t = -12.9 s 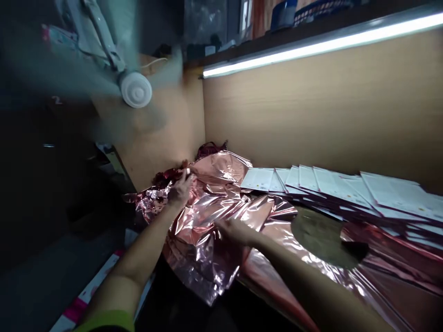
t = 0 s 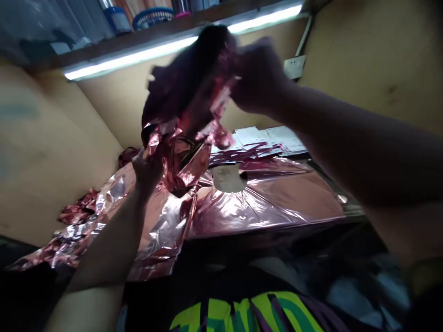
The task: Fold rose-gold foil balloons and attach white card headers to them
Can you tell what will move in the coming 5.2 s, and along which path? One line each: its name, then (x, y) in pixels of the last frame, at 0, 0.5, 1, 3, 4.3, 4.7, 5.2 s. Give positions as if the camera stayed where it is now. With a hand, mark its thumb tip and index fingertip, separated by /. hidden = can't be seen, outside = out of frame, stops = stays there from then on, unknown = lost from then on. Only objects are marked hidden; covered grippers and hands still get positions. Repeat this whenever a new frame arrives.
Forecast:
rose-gold foil balloon: (188, 106) (238, 202) (235, 202) (236, 199) (234, 205) stops
left hand: (162, 148)/(163, 148) (217, 232)/(218, 227) (243, 241)/(250, 239) unknown
right hand: (209, 72)/(218, 83) (268, 229)/(257, 223) (252, 236)/(245, 223) (261, 196)/(268, 206) (263, 201)/(268, 210) (259, 241)/(240, 226) (255, 203)/(258, 207)

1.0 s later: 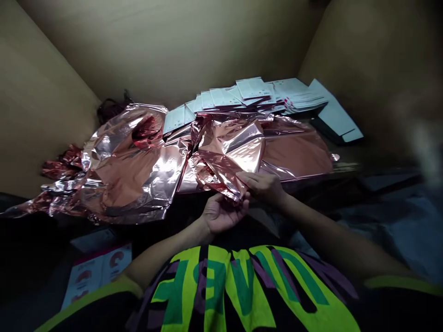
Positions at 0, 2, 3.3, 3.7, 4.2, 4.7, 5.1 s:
right hand: (241, 188)/(235, 176) (254, 153)/(259, 163) (255, 158)/(259, 167) (247, 191)/(230, 179) (247, 159)/(249, 164) (262, 171)/(241, 171) (254, 162)/(251, 167)

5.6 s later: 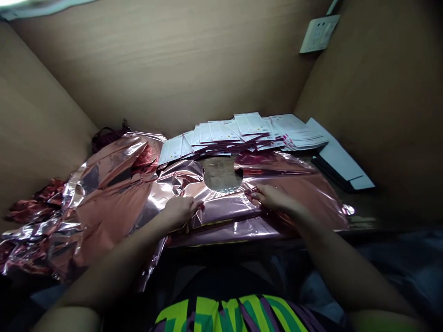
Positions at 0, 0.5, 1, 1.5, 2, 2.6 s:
rose-gold foil balloon: (223, 207) (218, 213) (231, 212) (235, 210) (228, 229) (217, 204)
left hand: (200, 202)/(191, 207) (200, 227)/(187, 223) (211, 243)/(212, 213) (203, 189)/(221, 182) (216, 233)/(230, 222) (208, 225)/(207, 232)
right hand: (253, 194)/(251, 194) (224, 206)/(227, 190) (244, 197)/(246, 184) (258, 234)/(246, 216) (252, 240)/(236, 222) (230, 229)/(230, 235)

